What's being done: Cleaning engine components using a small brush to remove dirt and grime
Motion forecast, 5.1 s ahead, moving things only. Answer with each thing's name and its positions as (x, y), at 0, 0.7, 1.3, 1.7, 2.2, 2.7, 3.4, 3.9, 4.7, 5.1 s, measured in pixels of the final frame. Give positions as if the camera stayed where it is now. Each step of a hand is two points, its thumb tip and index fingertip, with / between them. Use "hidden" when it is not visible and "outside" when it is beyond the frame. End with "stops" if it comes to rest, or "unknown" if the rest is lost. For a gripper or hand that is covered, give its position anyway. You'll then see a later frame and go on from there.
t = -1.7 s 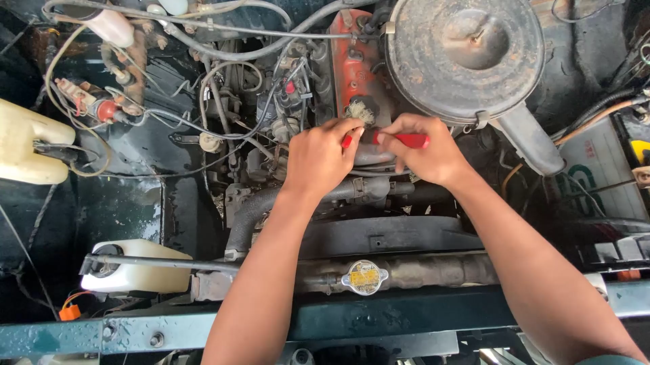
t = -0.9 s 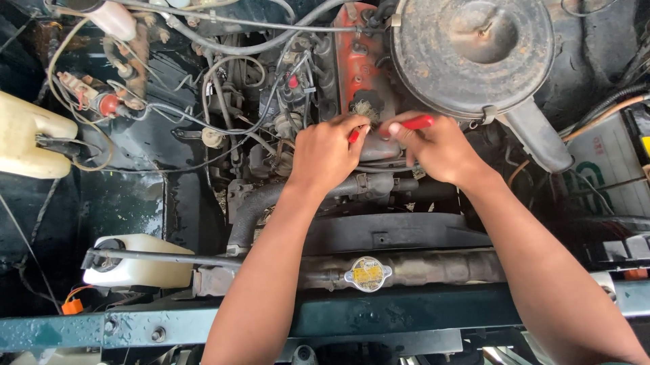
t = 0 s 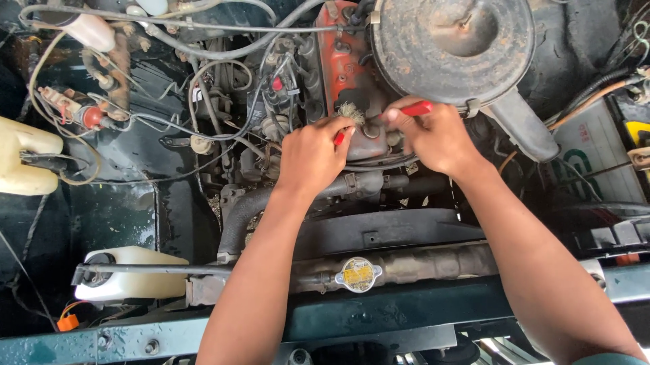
red-tipped brush with frayed pale bristles: (345, 124) (346, 123) (345, 124) (344, 123) (345, 125) (342, 124) (362, 119) (379, 150) (372, 134) (363, 148)
left hand: (350, 133)/(353, 129) (347, 132)/(352, 129) (346, 133)/(352, 129) (346, 133)/(352, 130) (346, 134)/(352, 130) (343, 134)/(350, 129) (368, 131)/(373, 114) (370, 169)/(371, 168) (387, 149)/(385, 156) (354, 161)/(353, 168)

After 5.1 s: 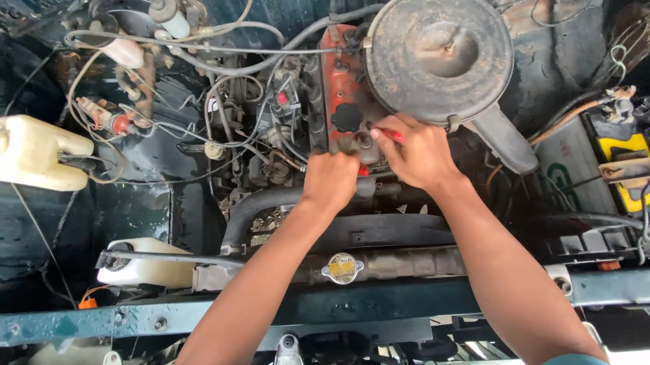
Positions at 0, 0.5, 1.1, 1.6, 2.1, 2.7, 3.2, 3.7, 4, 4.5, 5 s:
red-tipped brush with frayed pale bristles: (353, 158) (349, 160) (310, 148) (330, 142) (285, 107) (272, 117) (250, 105) stops
red-handled brush: (386, 133) (383, 134) (389, 133) (377, 137) (353, 157) (385, 145) (329, 136) (321, 81) (317, 99) (318, 100) (315, 105)
left hand: (345, 169)/(344, 176) (345, 164)/(342, 174) (303, 155)/(306, 159) (323, 151)/(328, 151) (296, 114)/(288, 98) (277, 125)/(275, 120) (259, 114)/(254, 113) (246, 112)/(244, 111) (252, 113)/(248, 110) (249, 110)/(246, 111) (251, 114)/(246, 116)
right hand: (375, 133)/(377, 130) (372, 131)/(371, 131) (377, 129)/(375, 130) (369, 138)/(365, 134) (346, 157)/(344, 157) (375, 144)/(379, 144) (317, 140)/(316, 139) (316, 93)/(325, 85) (311, 106)/(325, 120) (313, 107)/(324, 117) (312, 118)/(320, 113)

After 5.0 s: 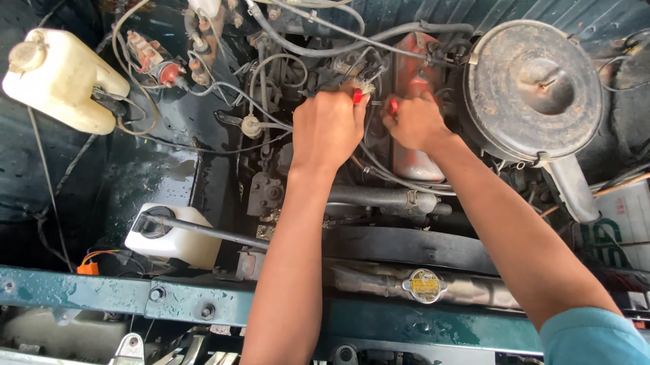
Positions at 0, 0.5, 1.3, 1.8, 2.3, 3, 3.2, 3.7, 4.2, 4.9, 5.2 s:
red-tipped brush with frayed pale bristles: (359, 90) (361, 94) (365, 96) (362, 91) (364, 95) (368, 98) (371, 98) (376, 102) (402, 110) (403, 114) (410, 121)
red-handled brush: (394, 107) (379, 147) (379, 131) (405, 86) (388, 84) (388, 91) (387, 87) (409, 80) (481, 134) (476, 152) (486, 151)
left hand: (361, 101)/(350, 101) (360, 103)/(352, 100) (362, 106)/(354, 109) (364, 104)/(351, 102) (367, 105)/(354, 102) (368, 110)/(357, 107) (376, 106)/(353, 125) (379, 117)/(361, 117) (406, 122)/(399, 112) (404, 122)/(409, 110) (415, 129)/(422, 115)
right hand: (387, 120)/(394, 117) (379, 150)/(381, 147) (375, 142)/(383, 139) (397, 99)/(411, 102) (389, 97)/(391, 102) (379, 99)/(389, 112) (388, 101)/(398, 110) (403, 82)/(409, 101) (466, 133)/(477, 147) (480, 150)/(463, 146) (483, 150)/(473, 143)

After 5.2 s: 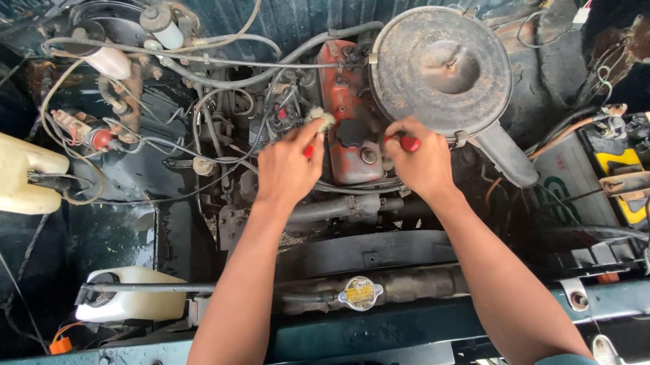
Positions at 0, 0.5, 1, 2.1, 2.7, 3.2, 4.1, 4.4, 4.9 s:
red-tipped brush with frayed pale bristles: (315, 133) (321, 130) (323, 134) (321, 137) (328, 139) (329, 146) (331, 146) (327, 140) (338, 152)
red-handled brush: (399, 142) (398, 143) (401, 143) (392, 154) (400, 150) (392, 151) (379, 160) (367, 177) (374, 168)
left hand: (322, 139)/(326, 124) (325, 139)/(330, 130) (330, 140)/(334, 132) (328, 148)/(327, 136) (329, 151)/(334, 138) (324, 157)/(337, 145) (327, 159)/(337, 149) (329, 153)/(335, 143) (340, 163)/(346, 156)
right hand: (396, 142)/(386, 137) (394, 146)/(381, 144) (393, 144)/(385, 142) (376, 151)/(372, 170) (380, 147)/(379, 163) (383, 147)/(380, 158) (375, 166)/(364, 167) (363, 187)/(357, 185) (363, 171)/(354, 170)

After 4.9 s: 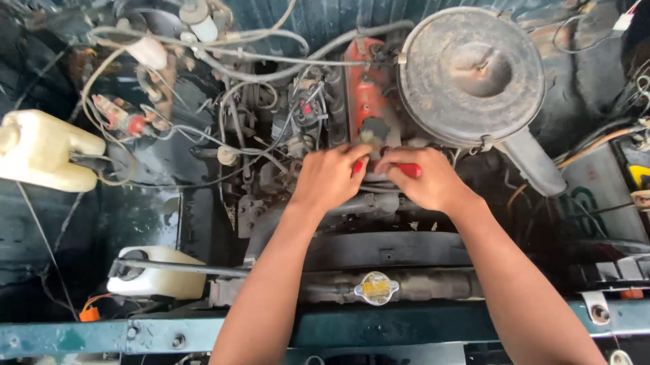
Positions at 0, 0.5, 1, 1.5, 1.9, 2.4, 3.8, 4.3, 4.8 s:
red-tipped brush with frayed pale bristles: (363, 151) (356, 145) (345, 161) (347, 160) (359, 154) (360, 170) (346, 162) (347, 157) (352, 157)
red-handled brush: (397, 168) (411, 162) (422, 160) (422, 154) (416, 152) (430, 148) (409, 158) (401, 153) (391, 157)
left hand: (364, 161)/(370, 155) (358, 151)/(366, 148) (355, 167)/(363, 163) (352, 165)/(360, 162) (368, 160)/(374, 150) (370, 176)/(375, 174) (348, 166)/(356, 161) stops
right hand: (387, 170)/(377, 170) (399, 165)/(395, 164) (416, 167)/(409, 168) (415, 163)/(420, 176) (406, 155)/(395, 151) (422, 144)/(417, 144) (402, 158)/(402, 158) (393, 151)/(388, 150) (385, 156)/(379, 150)

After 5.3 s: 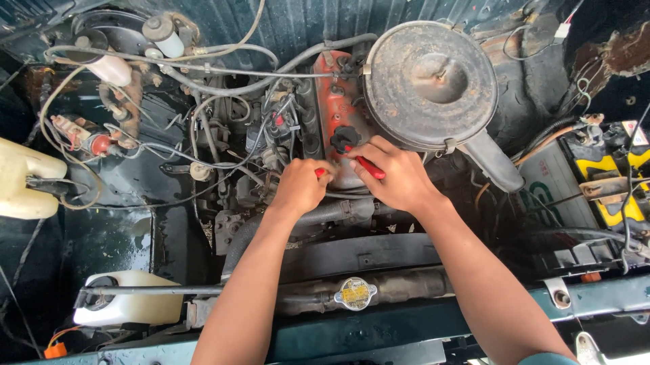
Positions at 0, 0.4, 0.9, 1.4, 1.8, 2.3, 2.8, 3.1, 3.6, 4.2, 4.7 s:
red-tipped brush with frayed pale bristles: (327, 170) (328, 170) (329, 168) (329, 170) (328, 169) (329, 169) (322, 160) (319, 147) (319, 149) (326, 152) (328, 154)
red-handled brush: (364, 162) (362, 164) (361, 164) (363, 164) (364, 169) (363, 170) (364, 171) (352, 184) (386, 165) (367, 175) (354, 184)
left hand: (328, 175)/(333, 174) (331, 175)/(335, 173) (330, 176)/(333, 173) (331, 176)/(332, 178) (331, 176)/(332, 174) (331, 177)/(332, 175) (328, 169)/(333, 164) (328, 155)/(333, 149) (324, 156)/(328, 152) (329, 160)/(335, 156) (330, 163)/(338, 159)
right hand: (355, 162)/(350, 157) (355, 165)/(349, 159) (353, 167)/(349, 158) (357, 166)/(353, 159) (359, 167)/(354, 162) (354, 166)/(354, 167) (357, 171)/(354, 174) (343, 188)/(337, 189) (381, 171)/(376, 165) (366, 179)/(358, 175) (349, 188)/(338, 185)

